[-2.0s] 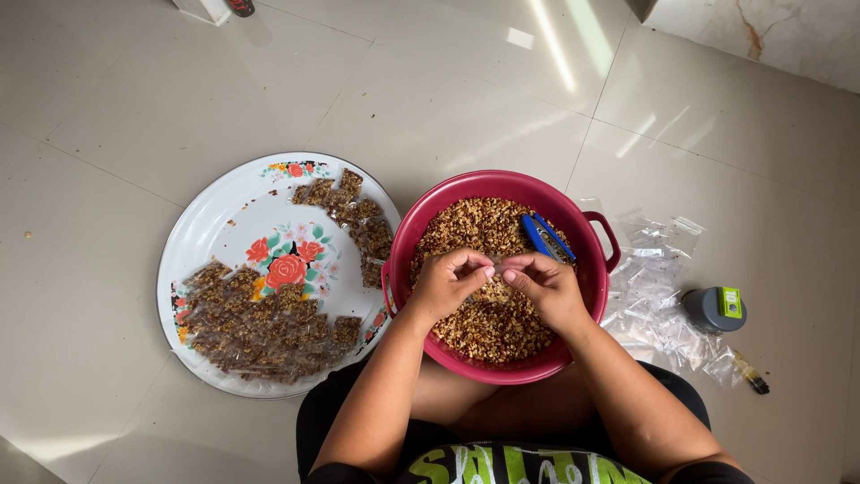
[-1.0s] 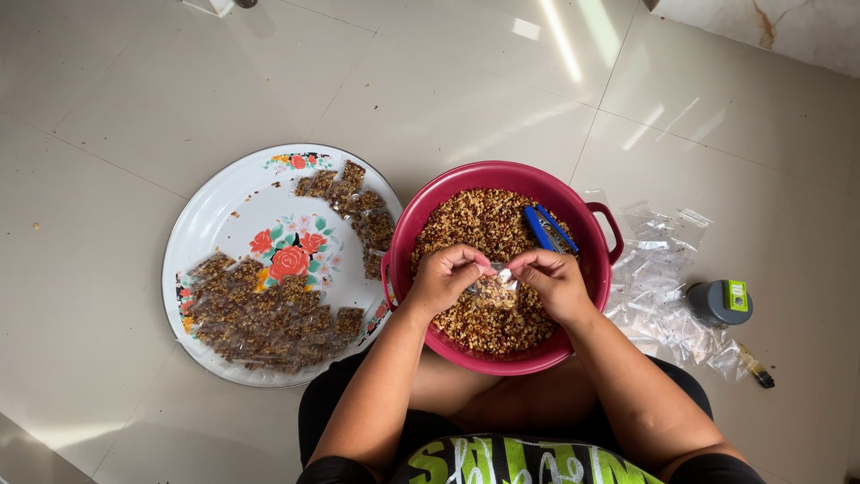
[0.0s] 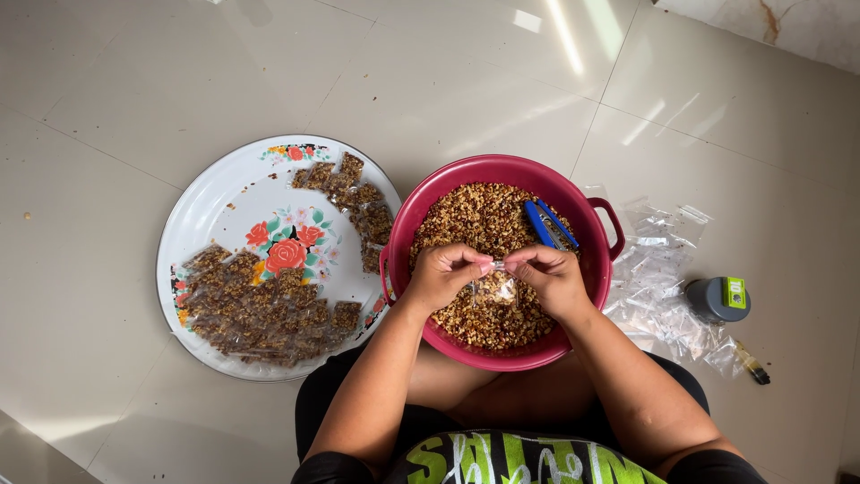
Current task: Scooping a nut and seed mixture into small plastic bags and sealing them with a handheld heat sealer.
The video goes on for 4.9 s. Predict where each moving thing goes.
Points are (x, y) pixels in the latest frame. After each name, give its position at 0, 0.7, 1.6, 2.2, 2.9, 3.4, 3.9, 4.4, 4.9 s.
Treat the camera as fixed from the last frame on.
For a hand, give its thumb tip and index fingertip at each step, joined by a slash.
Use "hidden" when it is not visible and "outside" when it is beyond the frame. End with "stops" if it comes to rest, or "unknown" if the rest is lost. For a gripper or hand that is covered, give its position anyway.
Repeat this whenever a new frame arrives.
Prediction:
blue handheld heat sealer: (550, 226) (550, 226) (550, 226) (550, 226) (550, 226) (540, 216) (541, 224) (528, 228) (525, 229)
left hand: (486, 267)/(489, 262) (491, 266)/(495, 255) (482, 266)/(488, 266) (486, 264)/(485, 264) (487, 258)/(487, 259) (492, 264)/(493, 251) (494, 263)/(493, 254) (495, 261)/(492, 249) (511, 263)/(507, 238)
right hand: (507, 267)/(505, 260) (502, 269)/(510, 256) (510, 257)/(511, 260) (505, 261)/(512, 263) (515, 253)/(530, 258) (539, 245)/(563, 213) (545, 219)/(539, 228) (522, 229)/(524, 232) (517, 233)/(524, 233)

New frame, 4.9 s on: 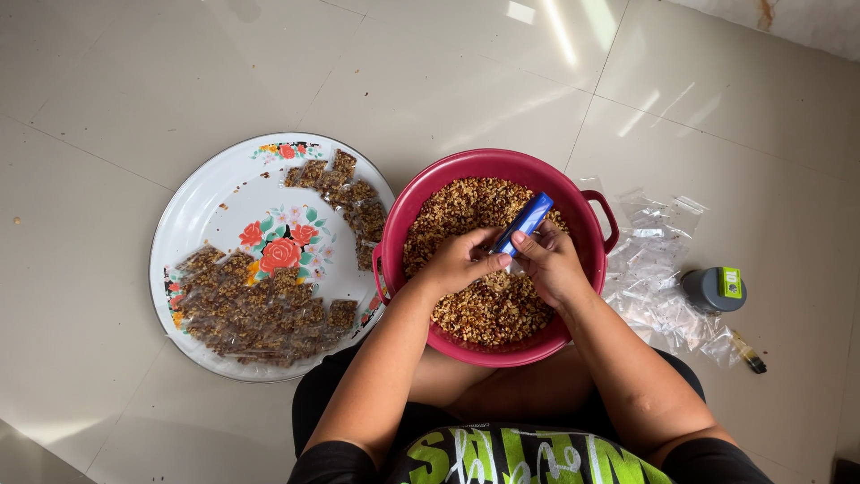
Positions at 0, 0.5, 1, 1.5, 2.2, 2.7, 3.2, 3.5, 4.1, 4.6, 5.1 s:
small clear bag of nut mix: (503, 269) (504, 269) (503, 272) (502, 273) (502, 273) (506, 258) (496, 252) (491, 250) (488, 252) stops
left hand: (509, 259)/(504, 234) (507, 262)/(506, 243) (505, 263)/(504, 246) (503, 265)/(504, 245) (505, 262)/(506, 241) (506, 263)/(501, 258) (502, 255)/(494, 257) (500, 256)/(493, 256) (516, 268)/(507, 245) (505, 269)/(501, 252) (503, 272)/(501, 255)
right hand: (514, 229)/(521, 229) (512, 234)/(521, 231) (510, 237)/(520, 231) (511, 241)/(523, 231) (512, 240)/(526, 229) (537, 217)/(532, 220) (524, 227)/(525, 223) (517, 232)/(523, 226) (508, 242)/(518, 229) (503, 248)/(515, 235) (500, 248)/(514, 237)

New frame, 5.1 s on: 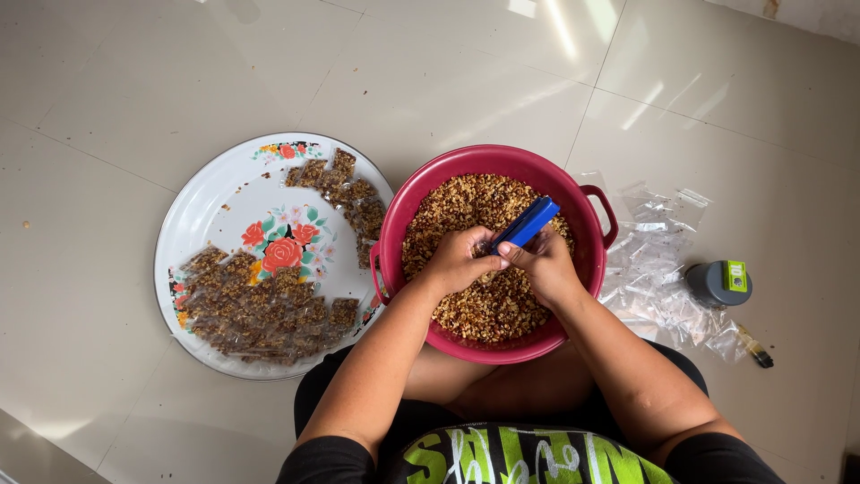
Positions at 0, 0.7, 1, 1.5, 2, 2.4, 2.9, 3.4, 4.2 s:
left hand: (503, 269)/(500, 252) (502, 268)/(501, 249) (503, 268)/(500, 250) (508, 268)/(503, 246) (502, 259)/(495, 226) (500, 256)/(495, 225) (508, 265)/(500, 238) stops
right hand: (499, 245)/(513, 234) (500, 246)/(514, 235) (500, 247)/(514, 236) (504, 243)/(518, 231) (533, 216)/(532, 220) (509, 235)/(519, 225) (503, 240)/(516, 226) stops

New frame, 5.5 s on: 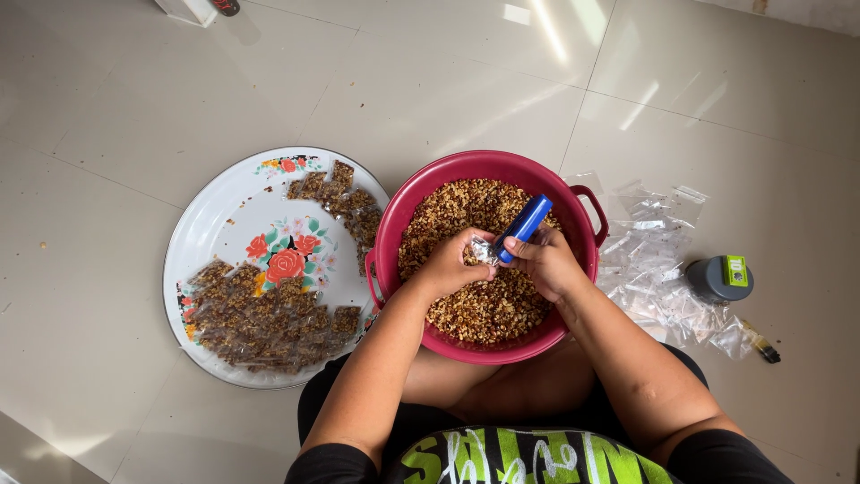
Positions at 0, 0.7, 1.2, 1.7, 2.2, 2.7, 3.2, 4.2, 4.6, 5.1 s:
small clear bag of nut mix: (480, 251) (486, 242) (493, 235) (495, 236) (498, 237) (498, 240) (503, 233) (493, 235) (496, 239) (499, 241)
left hand: (494, 276)/(493, 244) (493, 259)/(487, 238) (490, 255)/(488, 229) (491, 248)/(489, 243) (494, 253)/(487, 256) (492, 250)/(484, 254) (490, 252)/(487, 246) (494, 248)/(491, 233) (493, 252)/(490, 242) (495, 259)/(492, 244)
right hand: (506, 236)/(513, 231) (528, 247)/(551, 219) (491, 252)/(505, 250) (501, 249)/(509, 251) stops

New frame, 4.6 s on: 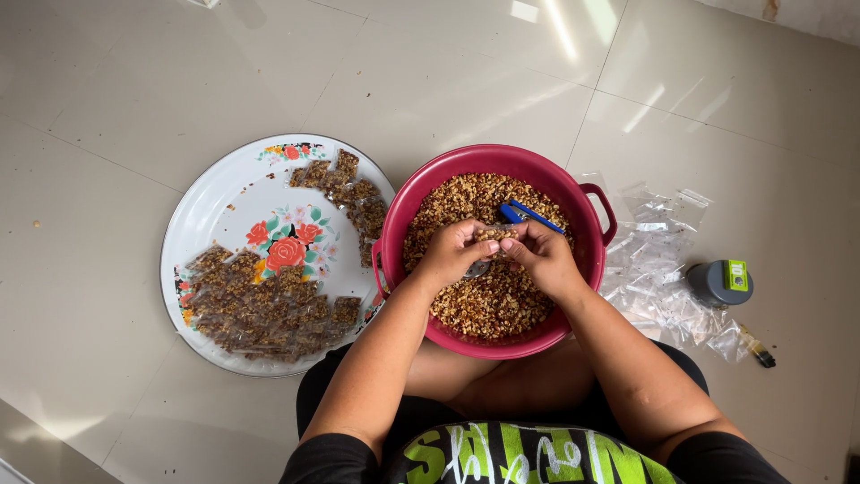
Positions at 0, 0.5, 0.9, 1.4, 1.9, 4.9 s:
small clear bag of nut mix: (497, 234) (501, 236) (507, 232) (517, 232) (387, 197) hidden
left hand: (494, 247)/(492, 236) (495, 254)/(493, 239) (495, 249)/(496, 235) (500, 251)/(497, 232) (378, 216)/(369, 199) (390, 349)/(394, 339)
right hand: (503, 241)/(508, 243) (503, 244)/(508, 240) (506, 242)/(510, 238) (518, 244)/(519, 247) (536, 239)/(529, 228) unknown

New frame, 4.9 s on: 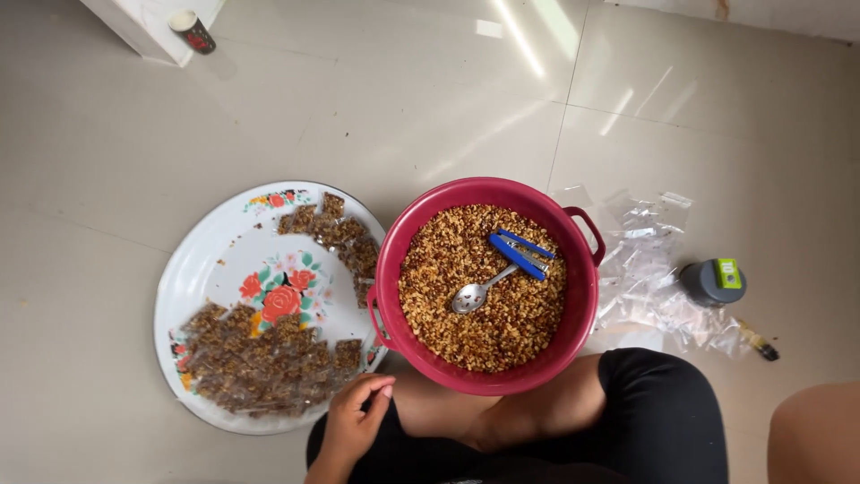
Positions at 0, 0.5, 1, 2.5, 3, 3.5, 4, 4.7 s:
left hand: (387, 391)/(390, 380) (291, 412)/(288, 397) (294, 334)/(285, 315) (438, 322)/(432, 307) (467, 295)/(468, 262) (474, 277)/(472, 263) (470, 273)/(472, 274) (475, 280)/(474, 274)

